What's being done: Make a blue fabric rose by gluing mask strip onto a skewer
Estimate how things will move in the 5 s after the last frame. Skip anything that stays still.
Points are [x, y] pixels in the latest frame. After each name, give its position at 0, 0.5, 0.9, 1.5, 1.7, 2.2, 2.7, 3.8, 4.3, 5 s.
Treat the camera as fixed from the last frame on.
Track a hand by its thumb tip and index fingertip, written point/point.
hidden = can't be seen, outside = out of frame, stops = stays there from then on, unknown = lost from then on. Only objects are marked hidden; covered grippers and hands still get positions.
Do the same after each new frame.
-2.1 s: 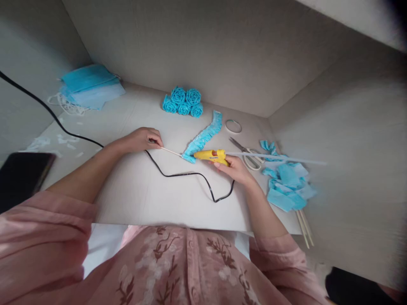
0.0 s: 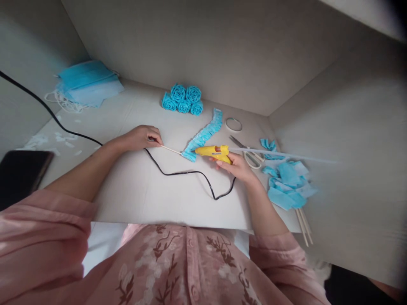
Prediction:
right hand: [215, 162]/[210, 157] [219, 162]/[216, 159] [217, 163]/[214, 159] [220, 160]/[218, 158] [220, 157]/[217, 156] [220, 160]/[218, 159] [218, 160]/[215, 160] [219, 157]/[218, 157] [221, 156]/[218, 155] [221, 159]/[219, 160]

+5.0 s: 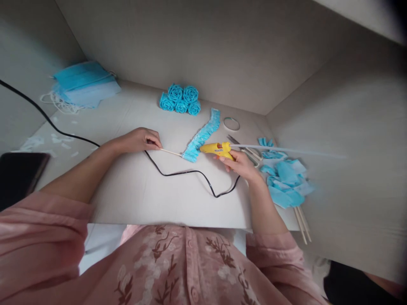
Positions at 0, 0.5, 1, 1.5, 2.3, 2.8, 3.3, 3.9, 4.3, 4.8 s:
yellow hot glue gun: [219, 149] [218, 148] [220, 148] [224, 145] [219, 146] [226, 142] [221, 143] [222, 143] [221, 143] [228, 139]
right hand: [219, 158]/[217, 160] [218, 157]/[215, 157] [219, 156]/[218, 158] [222, 153]/[219, 154] [219, 155]/[218, 155] [224, 151]/[222, 149] [219, 153]/[217, 151] [220, 152]/[219, 152] [219, 152]/[219, 152] [227, 148]/[224, 146]

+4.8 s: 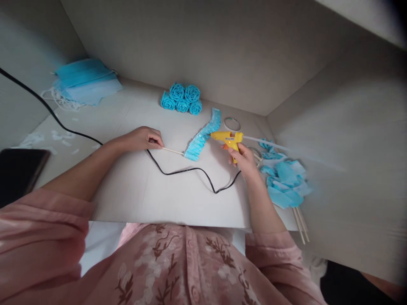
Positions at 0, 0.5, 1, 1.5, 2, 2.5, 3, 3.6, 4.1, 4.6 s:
yellow hot glue gun: [230, 139] [226, 140] [229, 139] [229, 141] [220, 149] [221, 150] [220, 150] [217, 151] stops
right hand: [228, 148]/[225, 146] [223, 149]/[221, 147] [227, 147]/[224, 145] [228, 150]/[225, 149] [222, 157]/[216, 157] [221, 158]/[217, 156] [220, 159]/[216, 158] [216, 160]/[213, 160] stops

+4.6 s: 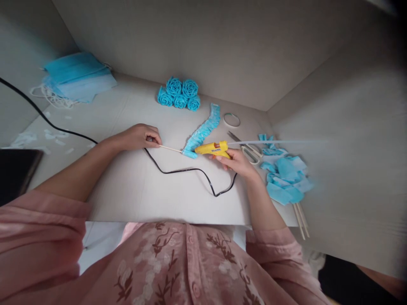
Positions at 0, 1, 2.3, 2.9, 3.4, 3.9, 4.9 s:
yellow hot glue gun: [216, 149] [216, 149] [224, 146] [223, 147] [221, 147] [220, 149] [216, 150]
right hand: [215, 158]/[212, 158] [215, 158]/[211, 158] [225, 154]/[217, 152] [225, 152]/[217, 151] [221, 155]/[216, 152] [221, 157]/[215, 155] [216, 158]/[212, 158]

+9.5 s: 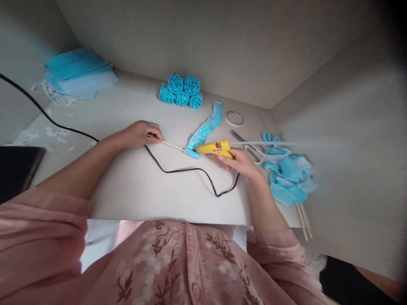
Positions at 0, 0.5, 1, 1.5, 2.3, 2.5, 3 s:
yellow hot glue gun: [217, 148] [220, 147] [224, 145] [226, 145] [226, 139] [224, 140] [227, 137]
right hand: [216, 157]/[213, 156] [219, 156]/[214, 155] [223, 153]/[217, 152] [224, 153]/[219, 151] [223, 150]/[220, 148] [221, 152]/[218, 148] [224, 149]/[221, 147]

